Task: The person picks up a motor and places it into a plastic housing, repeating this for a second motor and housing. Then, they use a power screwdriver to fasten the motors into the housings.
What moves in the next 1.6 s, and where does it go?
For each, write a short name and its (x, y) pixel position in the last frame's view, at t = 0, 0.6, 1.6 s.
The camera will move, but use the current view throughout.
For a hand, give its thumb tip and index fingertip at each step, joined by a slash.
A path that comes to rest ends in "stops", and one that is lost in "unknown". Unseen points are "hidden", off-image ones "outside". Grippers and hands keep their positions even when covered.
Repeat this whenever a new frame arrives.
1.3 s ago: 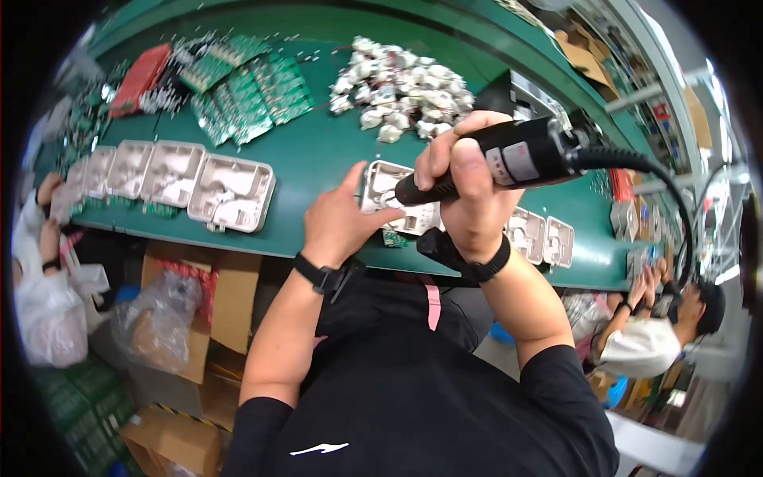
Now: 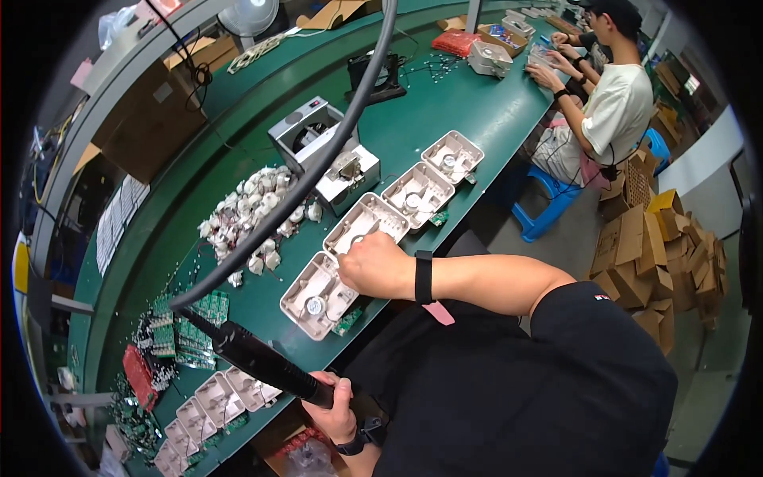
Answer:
black power screwdriver: (265, 361) (348, 227) (438, 95)
white plastic housing with motor: (318, 296) (402, 187) (445, 101)
white plastic housing with motor: (365, 227) (452, 142) (467, 76)
left hand: (343, 383)/(325, 379) (396, 275)/(385, 269) (457, 130)/(444, 131)
right hand: (352, 269)/(362, 270) (434, 174)/(444, 174) (460, 93)/(464, 94)

